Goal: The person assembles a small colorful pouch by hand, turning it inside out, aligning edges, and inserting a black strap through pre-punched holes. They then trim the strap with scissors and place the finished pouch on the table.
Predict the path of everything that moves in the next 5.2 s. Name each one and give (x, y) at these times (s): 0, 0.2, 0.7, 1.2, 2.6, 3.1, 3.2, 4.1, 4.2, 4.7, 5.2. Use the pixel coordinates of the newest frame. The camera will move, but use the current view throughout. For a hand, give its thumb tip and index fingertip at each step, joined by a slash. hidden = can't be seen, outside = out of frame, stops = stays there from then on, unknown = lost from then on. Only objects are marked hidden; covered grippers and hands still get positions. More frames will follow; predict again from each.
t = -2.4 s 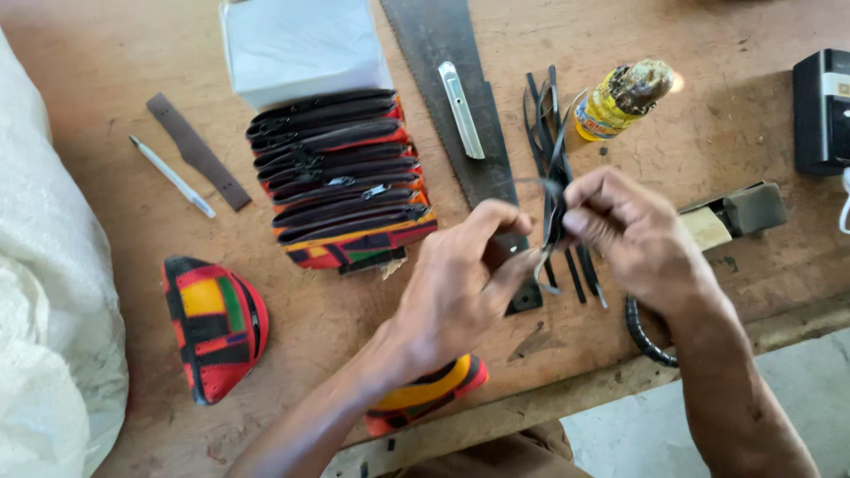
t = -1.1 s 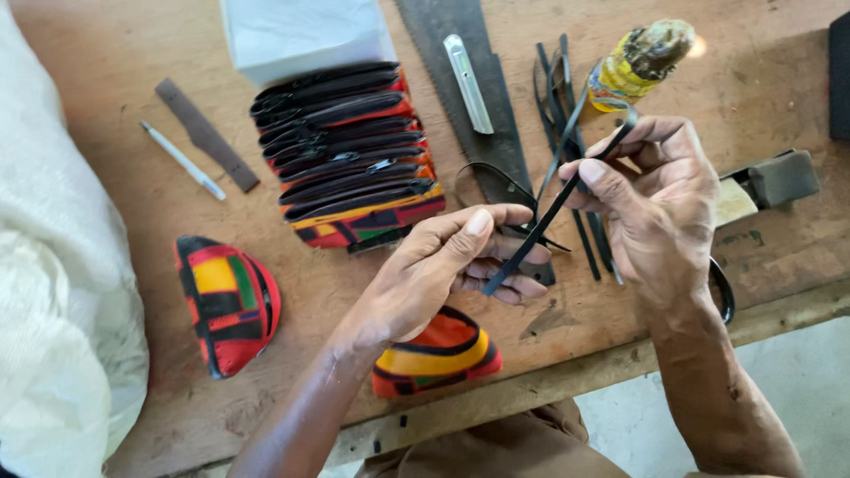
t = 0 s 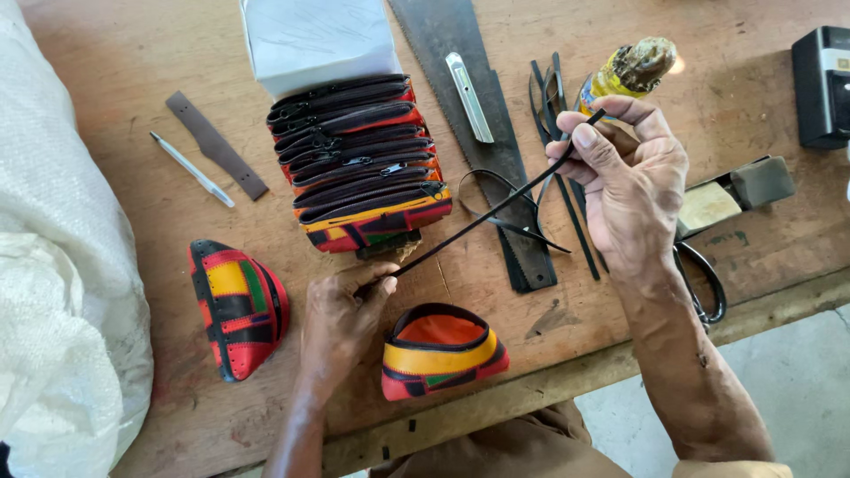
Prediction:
colorful patchwork leather pouch: (442, 353) (442, 353) (422, 334) (413, 286) (339, 306) (201, 327) (186, 336) (401, 313) (402, 319) (406, 324) (404, 329)
thin black leather strap: (502, 204) (482, 213) (590, 244) (538, 308) (509, 354) (385, 325) (400, 315) (525, 315) (520, 320) (510, 324) (508, 330)
left hand: (391, 283)/(389, 263) (380, 282)/(372, 261) (432, 382)/(416, 285) (413, 336)/(378, 272) (423, 360)/(404, 333) (205, 392)/(226, 395) (192, 404)/(212, 410) (410, 332)/(400, 276) (417, 334)/(408, 276) (436, 331)/(436, 285) (438, 332)/(441, 289)
right hand: (586, 129)/(600, 104) (577, 132)/(592, 108) (651, 178)/(660, 157) (513, 276)/(506, 257) (477, 346)/(474, 320) (546, 289)/(533, 275) (581, 248)/(572, 227) (488, 311)/(476, 290) (480, 311)/(473, 301) (460, 331)/(476, 308) (451, 332)/(470, 314)

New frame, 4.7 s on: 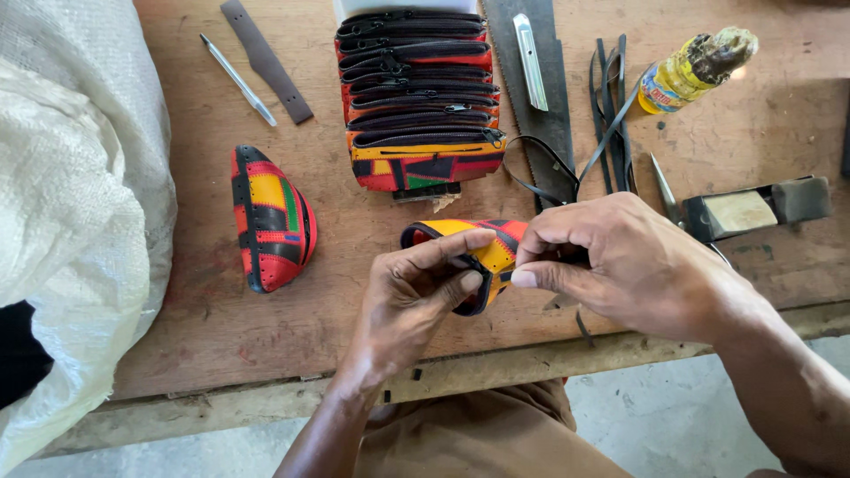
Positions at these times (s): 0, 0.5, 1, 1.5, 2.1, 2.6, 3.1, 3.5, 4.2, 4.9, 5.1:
colorful patchwork leather pouch: (467, 260) (467, 263) (469, 262) (472, 269) (485, 260) (471, 263) (466, 258) (464, 260) (461, 265) (470, 263) (465, 271)
thin black leather strap: (564, 281) (566, 286) (561, 273) (527, 288) (566, 291) (563, 283) (559, 280) (559, 248) (553, 253) (541, 245) (533, 252)
left hand: (481, 280)/(488, 235) (484, 281)/(494, 239) (484, 282)/(494, 239) (469, 290)/(489, 254) (505, 284)/(504, 249) (492, 290)/(488, 249) (484, 265)/(482, 235) (481, 266)/(479, 235) (496, 269)/(464, 257) (497, 270)/(463, 260) (482, 281)/(445, 266)
right hand: (514, 280)/(528, 263) (508, 278)/(524, 266) (501, 278)/(525, 264) (513, 314)/(528, 285) (548, 310)/(557, 287) (554, 298)/(567, 278) (527, 286)/(543, 277) (537, 256)/(550, 246) (531, 270)/(538, 251) (555, 242)/(555, 235) (541, 253)/(543, 249)

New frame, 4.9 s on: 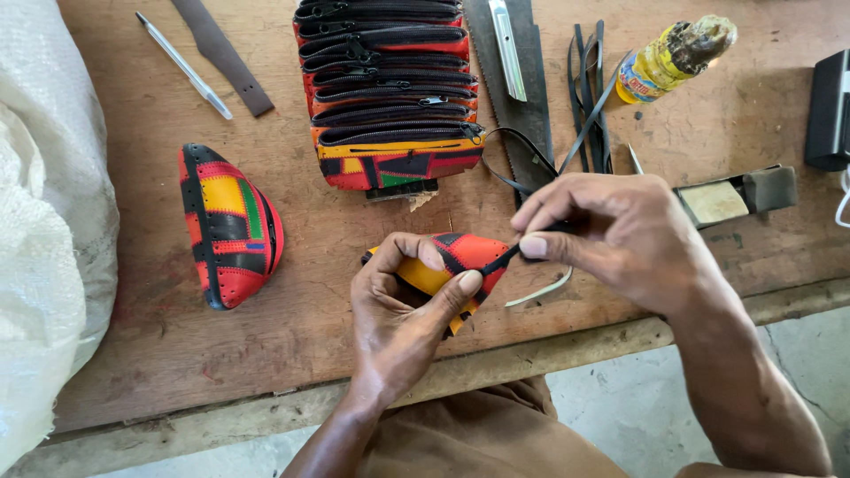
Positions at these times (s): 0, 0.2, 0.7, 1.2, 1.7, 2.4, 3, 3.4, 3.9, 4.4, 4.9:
colorful patchwork leather pouch: (445, 272) (440, 282) (421, 272) (410, 267) (416, 270) (430, 289) (416, 286) (419, 285) (402, 290) (401, 296) (407, 293)
thin black leather strap: (518, 251) (510, 259) (500, 303) (493, 280) (504, 287) (487, 292) (457, 332) (451, 340) (409, 356) (430, 368) (422, 368)
left hand: (474, 279)/(437, 269) (459, 292)/(419, 277) (451, 287)/(414, 280) (452, 280)/(419, 279) (454, 293)/(418, 288) (440, 320)/(402, 301) (413, 349)/(384, 300) (410, 345)/(384, 304) (385, 367)/(379, 304) (396, 382)/(382, 320) (404, 378)/(390, 316)
right hand: (532, 247)/(531, 239) (518, 260)/(520, 255) (498, 305)/(510, 296) (500, 284)/(518, 283) (488, 291)/(507, 281) (494, 279)/(499, 275) (453, 342)/(456, 321) (460, 346)/(470, 335) (428, 361)/(425, 342) (404, 378)/(407, 362) (409, 375)/(407, 355)

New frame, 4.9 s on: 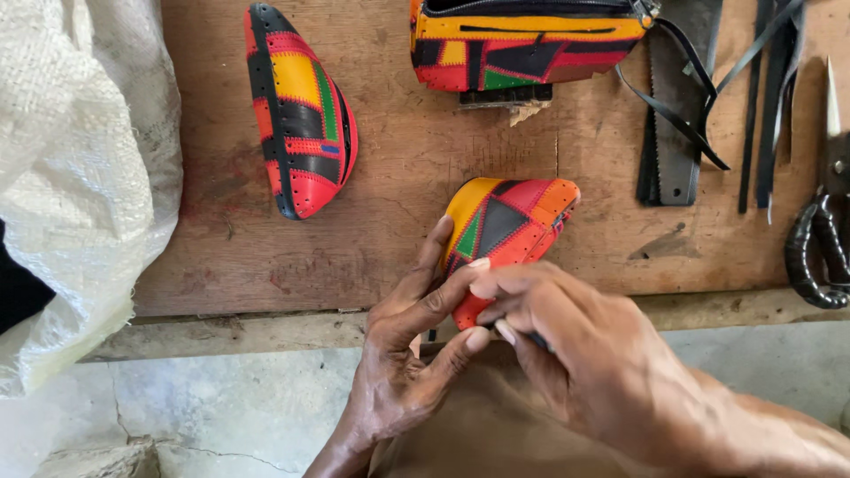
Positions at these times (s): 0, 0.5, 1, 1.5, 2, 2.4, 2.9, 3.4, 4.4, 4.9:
colorful patchwork leather pouch: (505, 239) (502, 240) (500, 244) (556, 190) (582, 212) (583, 218) stops
thin black leather strap: (518, 329) (512, 297) (494, 289) (554, 254) (562, 275) (564, 272) (558, 282) (566, 270) (586, 250) (593, 241)
left hand: (489, 334)/(480, 263) (475, 332)/(478, 264) (457, 323)/(460, 244) (556, 317)/(503, 196) (566, 286)/(563, 200) (573, 317)/(565, 211) (531, 300)/(552, 222) (532, 290)/(556, 229) (563, 253)/(575, 181) (559, 252)/(566, 186)
right hand: (502, 335)/(509, 314) (506, 315)/(515, 292) (501, 286)/(507, 264) (563, 243)/(576, 229) (592, 279)/(600, 263) (587, 266)/(582, 222) (572, 283)/(575, 265) (584, 263)/(597, 240) (589, 268)/(589, 240) (624, 242)/(632, 218)

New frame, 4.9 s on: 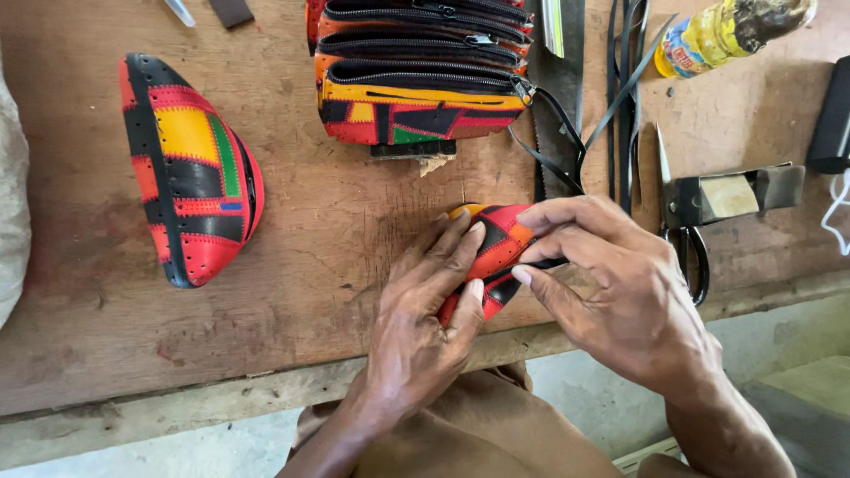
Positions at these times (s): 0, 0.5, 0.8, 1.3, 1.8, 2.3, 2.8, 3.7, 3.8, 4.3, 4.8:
colorful patchwork leather pouch: (491, 259) (496, 257) (506, 260) (503, 262) (502, 263) (505, 257) (504, 267) (504, 276) (503, 276) (507, 277) (503, 283)
thin black leather strap: (505, 276) (513, 274) (514, 277) (515, 277) (513, 277) (515, 271) (525, 260) (530, 248) (529, 247) (532, 247) (537, 238)
left hand: (476, 287)/(477, 226) (489, 298)/(484, 227) (499, 296)/(505, 211) (487, 290)/(499, 214) (489, 292)/(500, 214) (489, 302)/(496, 211) (509, 277)/(501, 203) (505, 269)/(505, 212) (504, 269)/(504, 211) (508, 271)/(510, 209) (527, 250)/(521, 219)
right hand: (530, 276)/(535, 255) (534, 263)/(543, 244) (538, 271)/(548, 251) (532, 265)/(539, 243) (531, 262)/(537, 246) (538, 260)/(550, 234) (556, 269)/(546, 251) (560, 234)/(578, 220) (561, 234)/(577, 219) (557, 231)/(579, 220) (559, 241)/(568, 225)

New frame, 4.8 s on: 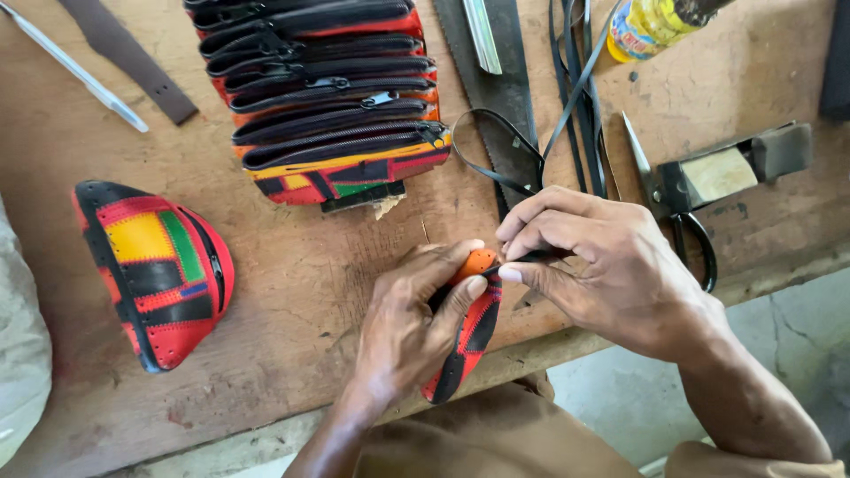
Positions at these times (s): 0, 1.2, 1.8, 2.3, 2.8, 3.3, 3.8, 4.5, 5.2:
colorful patchwork leather pouch: (465, 319) (475, 294) (452, 317) (444, 338) (443, 323) (422, 329) (433, 353) (430, 368) (438, 356)
thin black leather strap: (491, 271) (502, 290) (486, 405) (470, 407) (468, 387) (462, 396) (455, 429) (449, 416) (445, 410)
left hand: (484, 283)/(479, 250) (477, 331)/(493, 238) (485, 347)/(479, 316) (484, 355)/(483, 284) (484, 394)/(484, 297) (448, 407)/(459, 327) (440, 443)/(456, 332) (434, 449)/(416, 294) (429, 413)/(416, 300)
right hand: (509, 274)/(517, 257) (525, 292)/(534, 277) (523, 410)/(537, 401) (504, 414)/(538, 405) (499, 383)/(526, 371) (499, 410)/(511, 395) (478, 427)/(495, 431) (471, 401)/(482, 380) (472, 428)/(472, 407)

